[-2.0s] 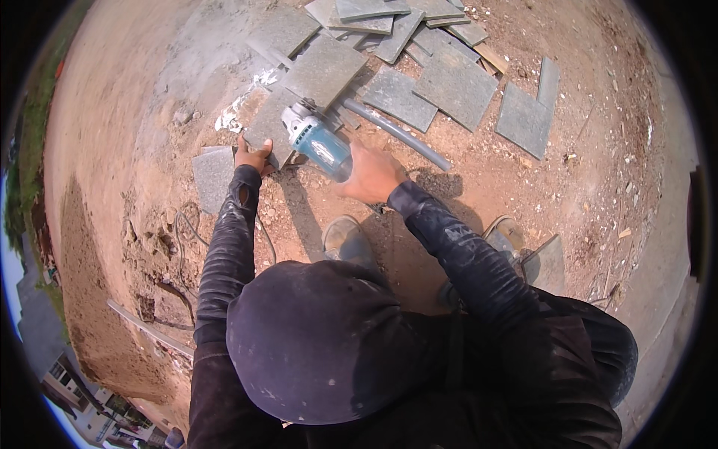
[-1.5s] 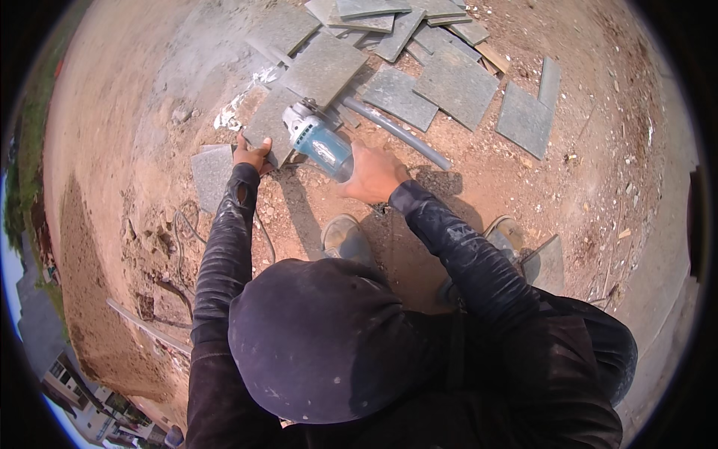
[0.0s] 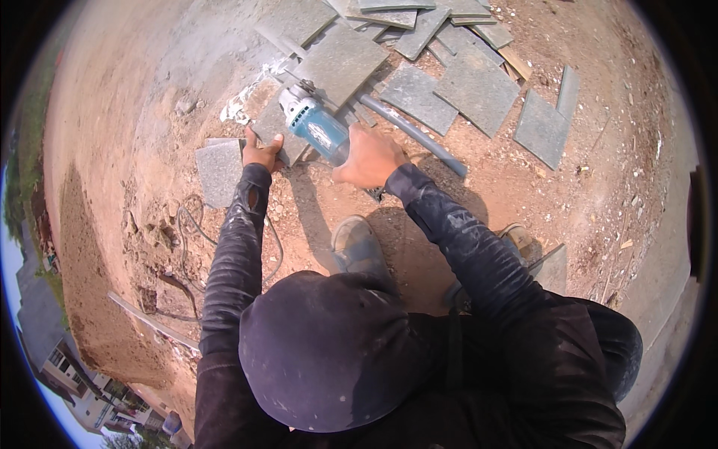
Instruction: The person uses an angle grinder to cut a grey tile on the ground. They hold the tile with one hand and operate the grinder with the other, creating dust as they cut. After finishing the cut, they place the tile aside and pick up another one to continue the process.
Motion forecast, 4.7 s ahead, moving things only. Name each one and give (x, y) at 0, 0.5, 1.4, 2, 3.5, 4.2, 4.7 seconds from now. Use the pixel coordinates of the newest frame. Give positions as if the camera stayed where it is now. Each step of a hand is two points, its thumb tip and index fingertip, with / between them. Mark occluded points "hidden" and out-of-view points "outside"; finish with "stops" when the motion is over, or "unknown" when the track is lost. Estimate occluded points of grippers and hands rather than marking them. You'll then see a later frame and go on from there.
teal angle grinder: (317, 128) (310, 121) (298, 111) (290, 105) (286, 100) (290, 102) (292, 103)
right hand: (341, 172)/(360, 141) (332, 163)/(353, 133) (318, 152)/(337, 123) (308, 142)/(327, 117) (302, 135)/(320, 116) (306, 140)/(326, 116) (308, 144)/(326, 115)

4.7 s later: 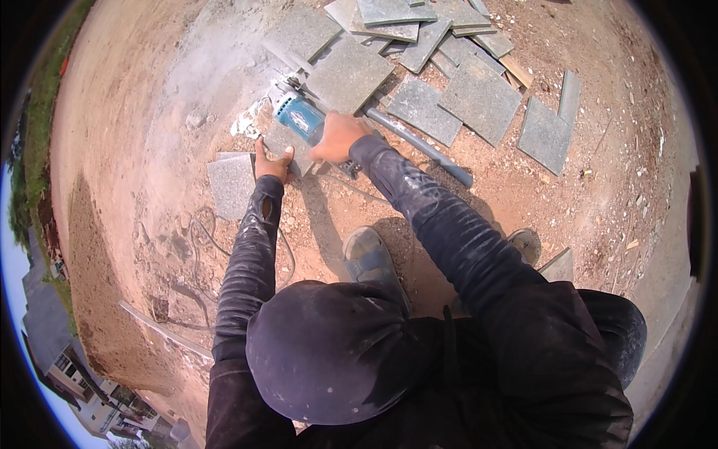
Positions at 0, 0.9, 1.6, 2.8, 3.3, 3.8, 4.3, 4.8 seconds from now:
teal angle grinder: (301, 118) (304, 123) (310, 126) (315, 128) (318, 130) (322, 134) (324, 136) (326, 140)
right hand: (318, 158)/(335, 129) (324, 161)/(339, 133) (330, 165)/(345, 136) (335, 168)/(350, 142) (338, 174)/(356, 142) (341, 179)/(360, 147) (343, 180)/(361, 146) (346, 181)/(363, 153)

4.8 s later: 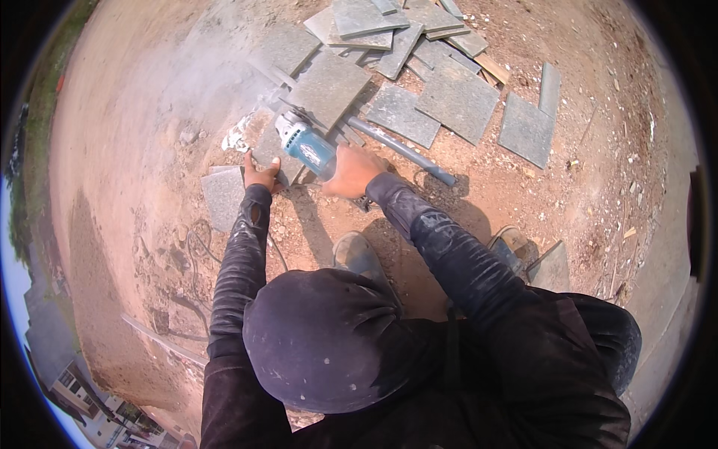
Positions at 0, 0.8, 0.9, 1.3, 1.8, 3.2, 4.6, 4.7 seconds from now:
teal angle grinder: (310, 149) (315, 153) (315, 153) (316, 153) (318, 154) (319, 155) (340, 121) (339, 119)
square grey tile: (273, 147) (273, 145) (273, 146) (273, 143) (276, 143) (275, 142) (235, 198) (233, 200)
left hand: (279, 158)/(254, 150) (279, 160)/(255, 151) (279, 160)/(255, 151) (279, 159)/(254, 150) (280, 159)/(255, 150) (280, 158)/(256, 149) (235, 215)/(231, 213) (233, 216)/(229, 214)
right hand: (330, 187)/(346, 160) (334, 190)/(349, 164) (334, 193)/(350, 164) (335, 190)/(350, 161) (337, 192)/(352, 165) (338, 194)/(353, 165) (361, 176)/(370, 145) (362, 175)/(370, 145)

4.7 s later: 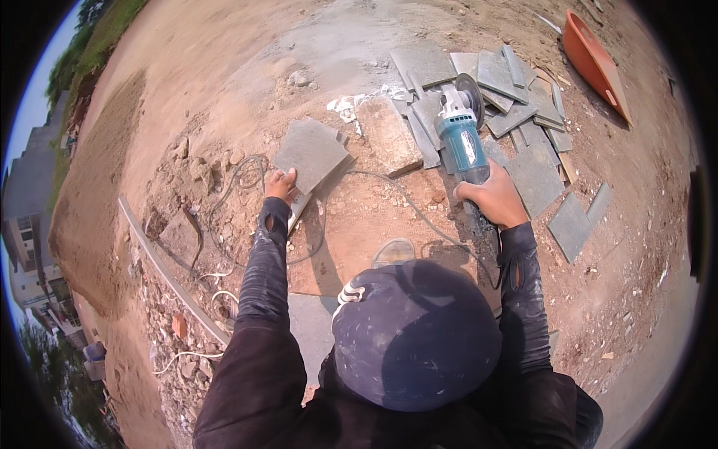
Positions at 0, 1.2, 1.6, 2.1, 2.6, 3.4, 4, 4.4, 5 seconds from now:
teal angle grinder: (462, 140) (539, 161) (536, 143) (520, 143) (427, 129) (392, 112) stops
square grey tile: (429, 113) (443, 121) (385, 122) (387, 128) (370, 133) (348, 132) (353, 131) stops
left hand: (295, 170)/(290, 167) (435, 116)/(421, 109) (371, 131)/(371, 131) (404, 149)/(405, 160) (375, 147)/(343, 140) (360, 151)/(336, 143) (365, 152)/(339, 144) (365, 151)/(340, 145) (368, 152)/(344, 145)
right hand: (460, 190)/(470, 173) (527, 196)/(532, 190) (532, 175)/(534, 180) (511, 180)/(516, 173) (428, 169)/(449, 157) (385, 145)/(407, 135) stops

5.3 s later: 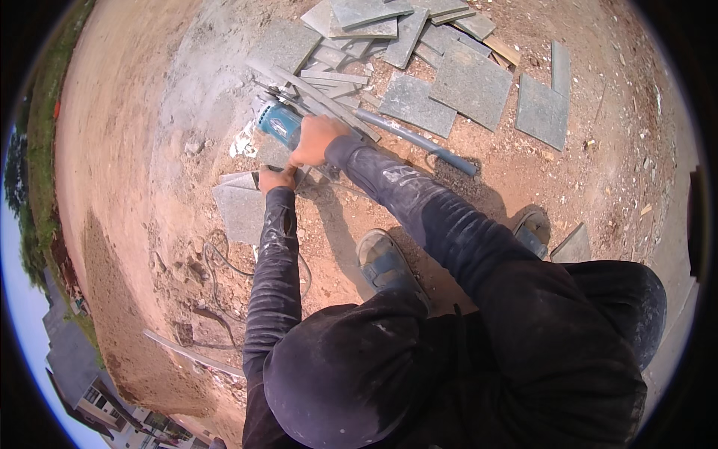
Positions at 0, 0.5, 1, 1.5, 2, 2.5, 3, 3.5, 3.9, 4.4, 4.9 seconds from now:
teal angle grinder: (282, 125) (289, 122) (349, 88) (327, 119) (308, 127) (311, 118) (306, 121) (309, 123) (311, 120) (311, 119) (313, 114)
square grey tile: (274, 152) (279, 149) (248, 208) (243, 214) stops
long rectangular grey tile: (361, 340) (361, 340) (361, 340) (361, 340) (361, 340) (361, 340) (361, 340) (376, 328) (379, 326) (378, 329) (358, 331)
left hand: (295, 163)/(272, 170) (292, 160)/(282, 170) (251, 229)/(251, 231) (335, 224)/(320, 210) (387, 194)/(357, 171) (386, 250)/(379, 236) (386, 305)/(384, 300) (345, 369)/(350, 371) (357, 361)/(363, 363) (363, 360)/(363, 367) (349, 366)/(345, 376)
right hand: (295, 164)/(315, 135) (312, 160)/(331, 129) (371, 139)/(375, 115) (351, 167)/(355, 145) (327, 172)/(334, 153) (339, 145)/(342, 110) (335, 152)/(334, 106) (333, 150)/(333, 106) (333, 148)/(337, 103) (335, 145)/(339, 101) (337, 139)/(341, 98)

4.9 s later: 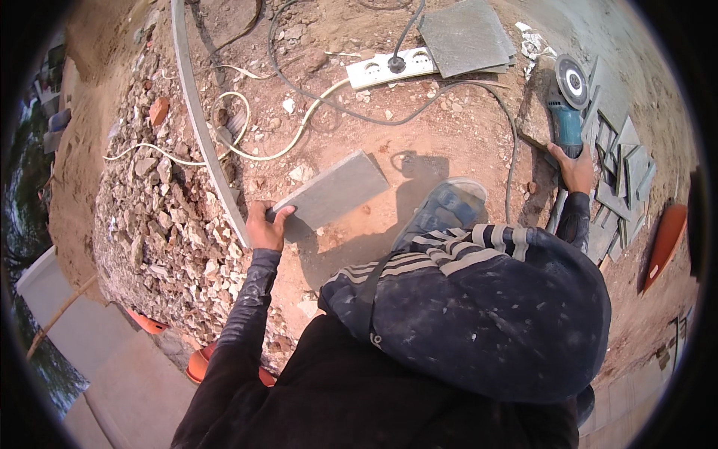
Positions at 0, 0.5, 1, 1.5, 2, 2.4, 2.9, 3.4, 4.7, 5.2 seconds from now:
teal angle grinder: (567, 121) (560, 121) (557, 118) (564, 125) (633, 223) (623, 253) (620, 241) (620, 229) (619, 185) (609, 183)
long rectangular grey tile: (331, 193) (329, 194) (326, 190) (388, 143) (551, 128) (557, 122) (564, 122) (554, 116) (585, 132) (585, 132)
left hand: (292, 209)/(272, 209) (287, 204)/(270, 205) (286, 187)/(274, 194) (340, 129)/(323, 137) (556, 89)/(526, 72) (572, 88)/(548, 71) (535, 75)/(538, 49) (501, 83)/(495, 67) (584, 221)/(583, 196) (550, 176)/(547, 165)
right hand: (552, 145)/(577, 146) (549, 154)/(575, 148) (549, 153)/(570, 148) (548, 158)/(566, 154) (608, 238)/(615, 237) (597, 266)/(604, 262) (596, 255)/(602, 249) (595, 242)/(600, 234) (599, 189)/(600, 183) (585, 198)/(579, 188)

